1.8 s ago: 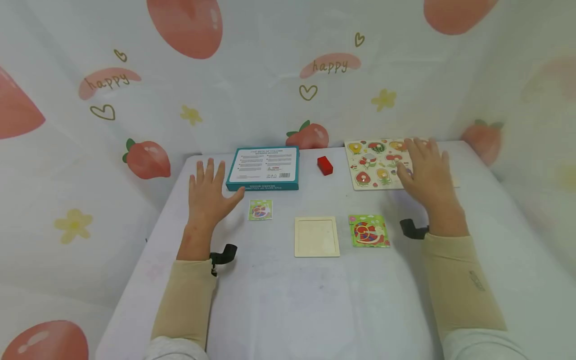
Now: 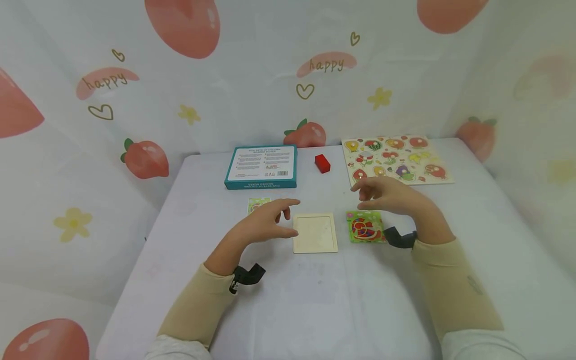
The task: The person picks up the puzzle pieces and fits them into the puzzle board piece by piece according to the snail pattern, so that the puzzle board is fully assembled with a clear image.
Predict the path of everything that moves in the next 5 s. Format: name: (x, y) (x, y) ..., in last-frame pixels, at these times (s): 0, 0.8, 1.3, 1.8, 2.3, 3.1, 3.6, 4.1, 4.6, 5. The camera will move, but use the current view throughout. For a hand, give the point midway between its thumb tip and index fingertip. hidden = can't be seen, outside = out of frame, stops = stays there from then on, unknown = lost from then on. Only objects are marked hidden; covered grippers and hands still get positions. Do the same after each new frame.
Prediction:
green corner puzzle piece with pink flower: (352, 215) (352, 215) (352, 215) (352, 215) (352, 215) (354, 212) (353, 211) (355, 197) (353, 190) (339, 185)
left hand: (296, 219) (298, 233) stops
right hand: (354, 201) (351, 219) (353, 219) (352, 219) (351, 219) (352, 221) (351, 218) (355, 201) (354, 195) (339, 190)

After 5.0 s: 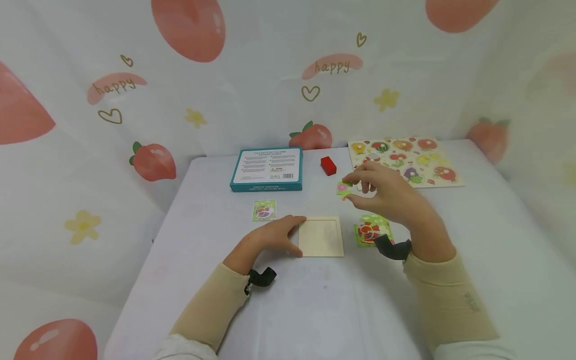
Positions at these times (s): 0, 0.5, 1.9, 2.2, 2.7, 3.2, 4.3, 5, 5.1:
green corner puzzle piece with pink flower: (344, 189) (318, 200) (306, 222) stops
right hand: (344, 194) (317, 204) (305, 224) (305, 226) (306, 230) (308, 221) (352, 188) (376, 193) (375, 198)

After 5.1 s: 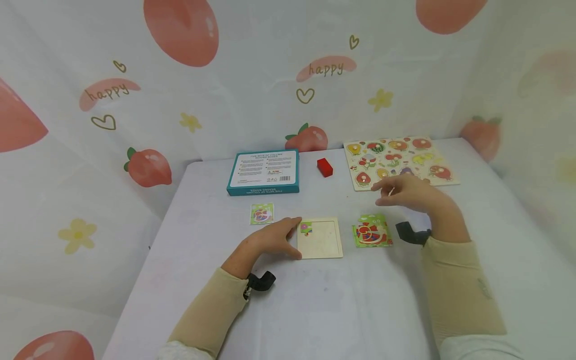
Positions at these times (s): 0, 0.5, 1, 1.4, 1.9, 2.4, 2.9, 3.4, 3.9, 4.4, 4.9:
green edge puzzle piece with red tab: (367, 219) (367, 219) (364, 218) (364, 218) (366, 218) (370, 203) (365, 194) (341, 202) (322, 213) (315, 224) (316, 226)
right hand: (372, 199) (369, 219) (368, 223) (367, 222) (366, 223) (369, 205) (366, 198) (342, 206) (320, 220) (315, 229) (314, 232)

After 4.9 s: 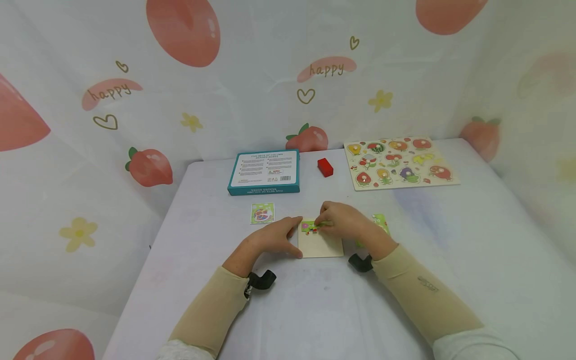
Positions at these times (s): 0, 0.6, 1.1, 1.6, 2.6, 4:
green corner puzzle piece with pale spots: (380, 218) (380, 218) (380, 218) (380, 218) (380, 218) (384, 207)
right hand: (315, 231) (315, 231) (321, 220) (339, 206) (377, 204) (380, 214)

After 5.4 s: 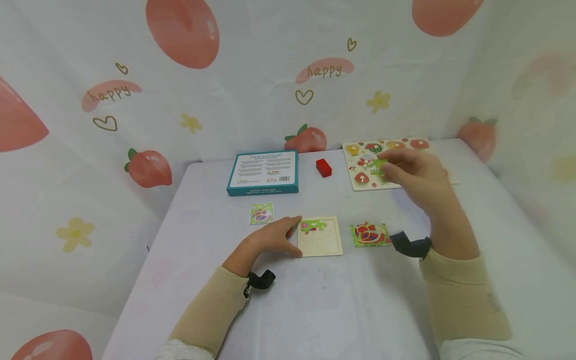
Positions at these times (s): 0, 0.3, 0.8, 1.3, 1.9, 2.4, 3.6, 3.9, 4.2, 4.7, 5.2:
green corner puzzle piece with pale spots: (379, 168) (360, 175) (337, 188) (331, 195) (329, 215) (329, 224) stops
right hand: (380, 162) (359, 169) (337, 185) (330, 195) (327, 214) (325, 224) (327, 219) (334, 210) (343, 203) (354, 206) (358, 228)

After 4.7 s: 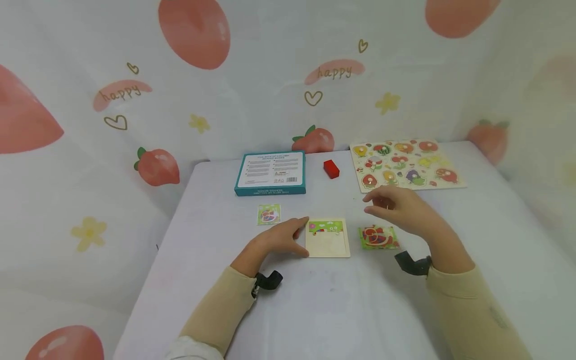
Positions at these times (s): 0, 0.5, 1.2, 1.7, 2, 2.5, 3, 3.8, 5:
green and red edge puzzle piece: (367, 232) (367, 232) (366, 232) (366, 232) (366, 232) (368, 221) (373, 200) (336, 205) (316, 232)
right hand: (363, 209) (366, 230) (364, 236) (364, 236) (365, 235) (367, 226) (375, 204) (335, 208) (312, 237)

